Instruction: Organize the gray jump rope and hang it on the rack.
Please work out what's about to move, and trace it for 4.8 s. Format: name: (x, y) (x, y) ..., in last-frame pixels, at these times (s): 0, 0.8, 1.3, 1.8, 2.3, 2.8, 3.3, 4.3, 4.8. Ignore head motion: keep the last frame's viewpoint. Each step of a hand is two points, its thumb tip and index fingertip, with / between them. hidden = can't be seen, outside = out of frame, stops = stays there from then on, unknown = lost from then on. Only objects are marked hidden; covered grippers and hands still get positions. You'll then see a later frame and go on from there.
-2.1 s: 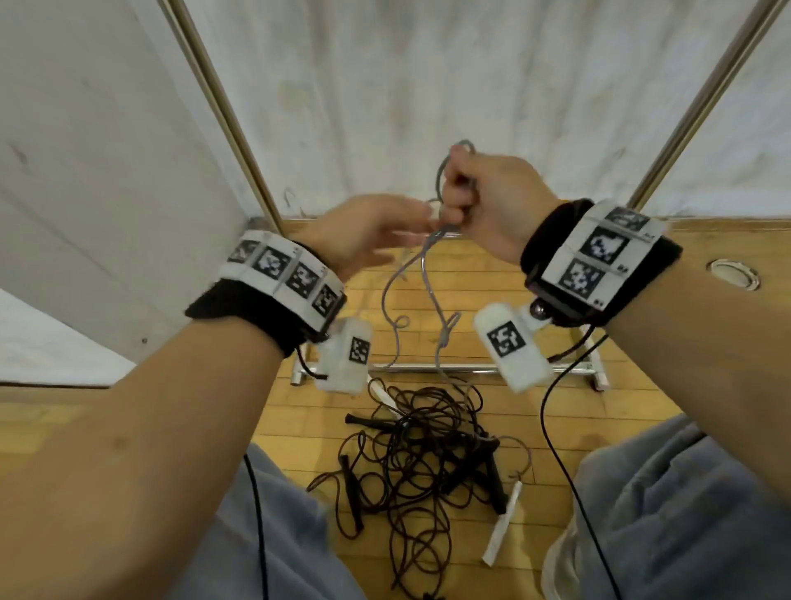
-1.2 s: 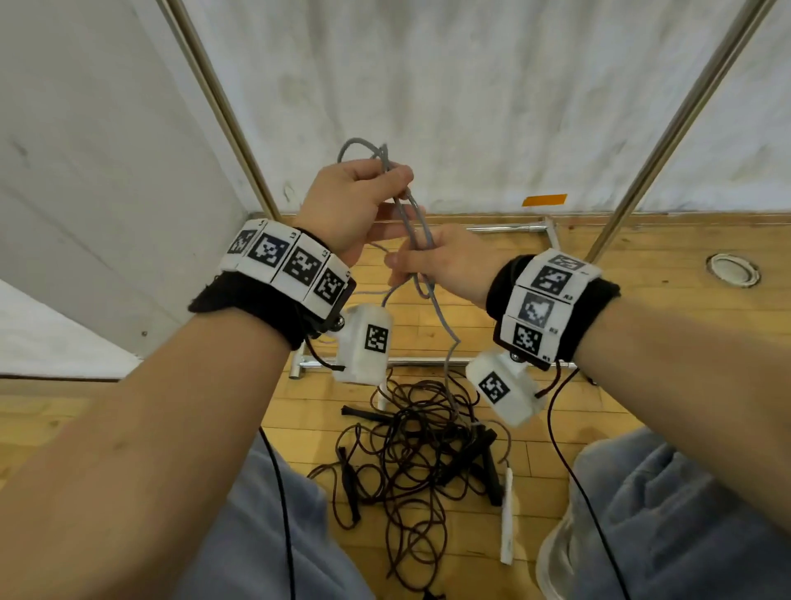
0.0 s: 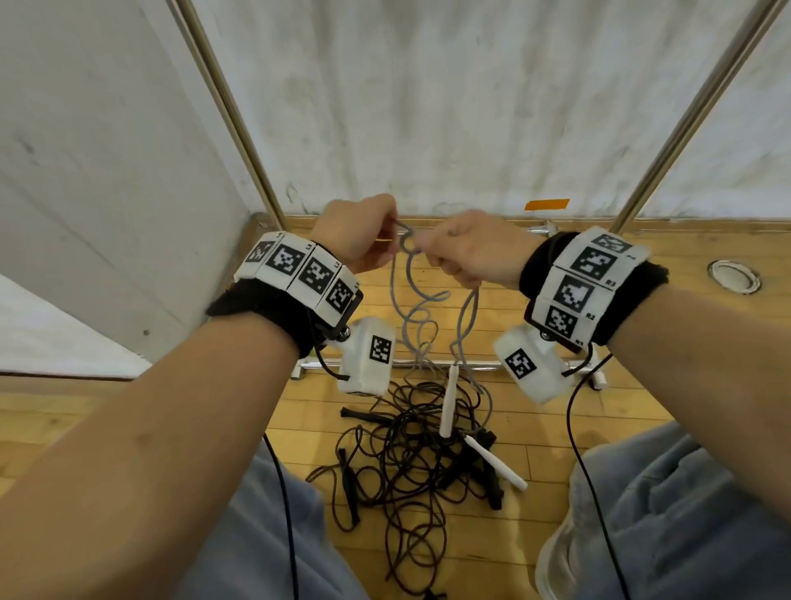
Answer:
gray jump rope with white handles: (409, 245) (431, 229) (427, 181) (457, 252) (447, 232) (414, 236) (413, 281) (414, 280) (447, 248)
left hand: (393, 216)/(395, 227) (452, 245)/(452, 236) (369, 108)/(343, 173) (424, 190)/(417, 213) (455, 255)/(460, 271) (392, 162)/(405, 180) (437, 215)/(429, 240) (389, 180)/(402, 196) (471, 263)/(463, 256)
right hand: (409, 233)/(439, 264) (447, 164)/(462, 204) (450, 185)/(465, 220) (462, 170)/(462, 193) (532, 101)/(506, 134) (397, 265)/(394, 274) (398, 245)/(405, 276) (455, 326)/(463, 342) (474, 191)/(465, 200)

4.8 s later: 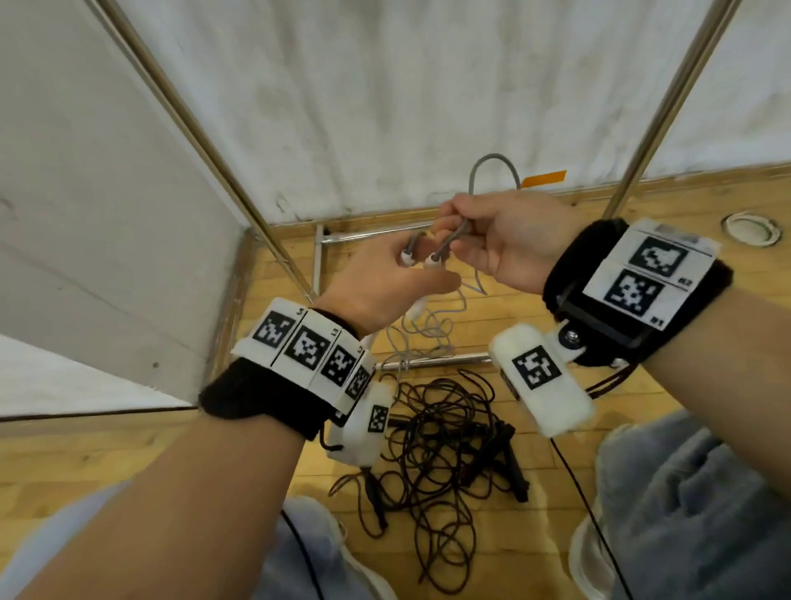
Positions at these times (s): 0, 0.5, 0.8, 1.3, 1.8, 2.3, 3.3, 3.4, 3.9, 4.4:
gray jump rope with white handles: (433, 260) (422, 265) (411, 230) (400, 252) (410, 214) (400, 169) (357, 163) (360, 163) (359, 142) (237, 156)
left hand: (458, 275)/(451, 265) (436, 227)/(441, 253) (415, 260)/(421, 251) (425, 242)/(419, 271) (402, 252)/(405, 253) (406, 210)/(405, 225) (371, 179)/(374, 186) (374, 173)/(381, 178) (373, 153)/(392, 159) (278, 157)/(279, 166)
right hand: (454, 195)/(445, 207) (443, 184)/(439, 208) (424, 188)/(464, 249) (404, 205)/(439, 241) (451, 141)/(469, 189) (472, 119)/(451, 165) (410, 217)/(413, 241) (407, 231)/(410, 256) (395, 254)/(397, 280) (376, 272)/(414, 311)

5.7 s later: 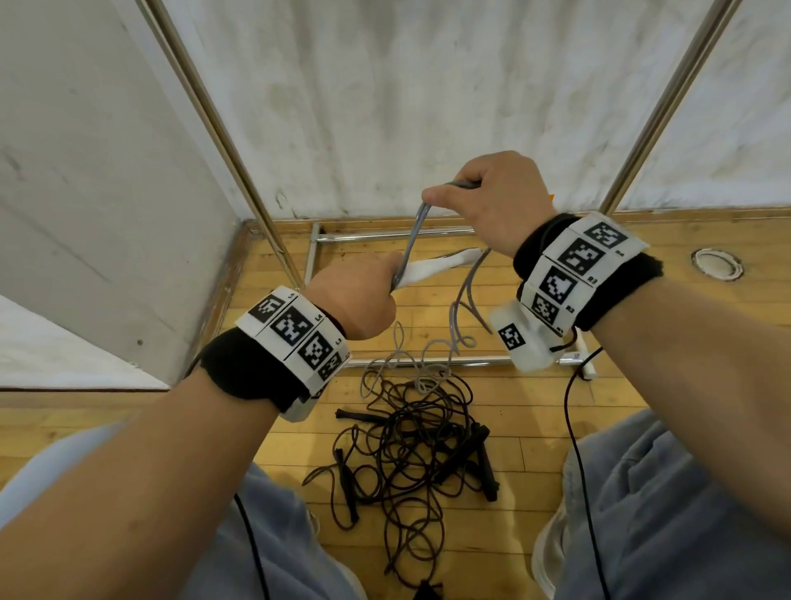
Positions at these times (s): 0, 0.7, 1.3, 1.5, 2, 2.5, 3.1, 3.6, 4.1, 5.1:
gray jump rope with white handles: (418, 268) (404, 205) (348, 178) (352, 188) (363, 203) (388, 226) (372, 237) (397, 265) (417, 239) (354, 182)
left hand: (385, 291)/(400, 274) (404, 231)/(392, 241) (353, 183)/(348, 190) (352, 193)/(337, 194) (364, 212)/(348, 225) (391, 248)/(370, 242) (358, 255)/(341, 245) (370, 279)/(361, 269) (397, 270)/(388, 255) (353, 211)/(333, 198)
right hand: (421, 185)/(460, 209) (438, 202)/(447, 220) (384, 237)/(398, 278) (366, 263)/(406, 282) (376, 238)/(396, 275) (401, 203)/(412, 246) (364, 254)/(402, 280) (405, 202)/(424, 239) (450, 198)/(450, 221) (385, 240)/(392, 268)

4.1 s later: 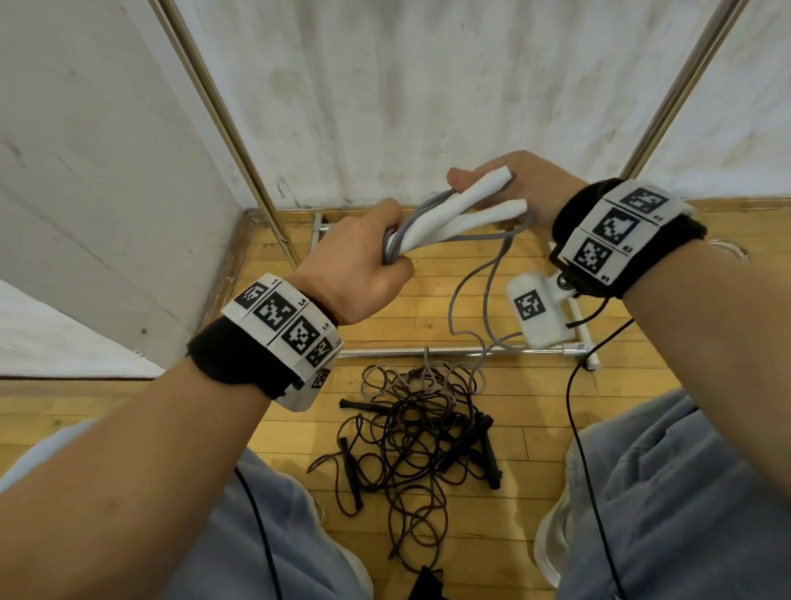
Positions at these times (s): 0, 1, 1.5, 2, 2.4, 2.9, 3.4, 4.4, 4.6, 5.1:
gray jump rope with white handles: (426, 225) (362, 167) (342, 178) (396, 222) (407, 243) (422, 235) (404, 193) (361, 150) (356, 174) (393, 223)
left hand: (406, 257)/(398, 241) (362, 197)/(341, 183) (329, 205)/(323, 181) (375, 245)/(366, 230) (382, 258)/(374, 249) (411, 255)/(396, 254) (399, 207)/(381, 215) (364, 156)/(345, 170) (357, 183)/(342, 181) (397, 240)/(388, 227)
right hand: (459, 184)/(460, 207) (394, 226)/(401, 255) (386, 217)/(408, 256) (372, 245)/(403, 279) (424, 179)/(440, 216) (438, 183)/(483, 207) (396, 211)/(427, 260) (384, 230)/(379, 254) (382, 218)/(387, 256) (411, 220)/(435, 251)

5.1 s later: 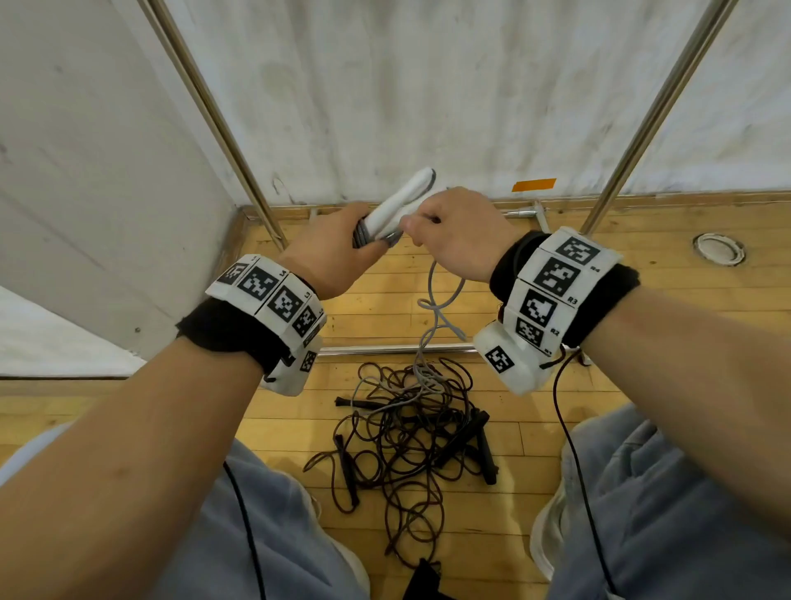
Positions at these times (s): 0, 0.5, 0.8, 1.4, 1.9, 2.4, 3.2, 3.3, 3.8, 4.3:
gray jump rope with white handles: (384, 219) (382, 245) (380, 227) (411, 243) (434, 222) (409, 154) (365, 132) (357, 151) (395, 212) (413, 239)
left hand: (389, 236)/(380, 223) (380, 249)/(370, 257) (364, 244)/(358, 249) (393, 258)/(391, 258) (425, 240)/(411, 220) (410, 172)/(390, 156) (369, 147)/(358, 125) (358, 163)/(345, 140) (391, 231)/(379, 214) (420, 252)/(407, 246)
right hand: (402, 216)/(426, 247) (374, 229)/(392, 263) (370, 236)/(420, 256) (415, 200)/(454, 216) (453, 220)/(448, 217) (409, 167)/(421, 219) (396, 180)/(412, 227) (383, 192)/(408, 235) (396, 228)/(411, 263) (411, 185)/(427, 231)

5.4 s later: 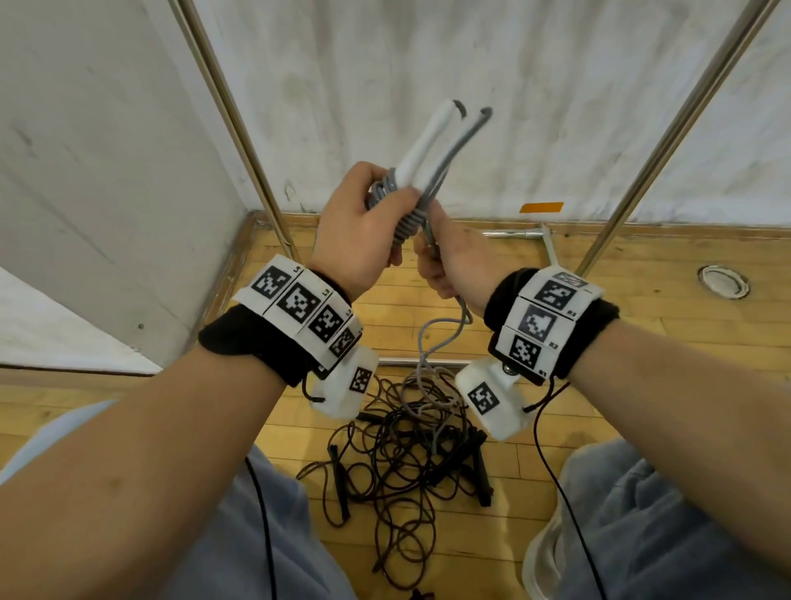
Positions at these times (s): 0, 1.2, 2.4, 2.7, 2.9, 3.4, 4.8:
gray jump rope with white handles: (412, 192) (403, 240) (426, 197) (408, 191) (419, 203) (370, 178) (451, 262)
left hand: (414, 187)/(401, 192) (397, 257)/(385, 235) (428, 190)/(416, 199) (407, 174)/(404, 181) (419, 182)/(415, 198) (377, 175)/(366, 163) (465, 274)/(456, 261)
right hand: (427, 196)/(418, 252) (426, 233)/(445, 253) (436, 195)/(436, 229) (418, 227)/(432, 252) (419, 233)/(408, 251) (417, 254)/(423, 273) (451, 192)/(487, 228)

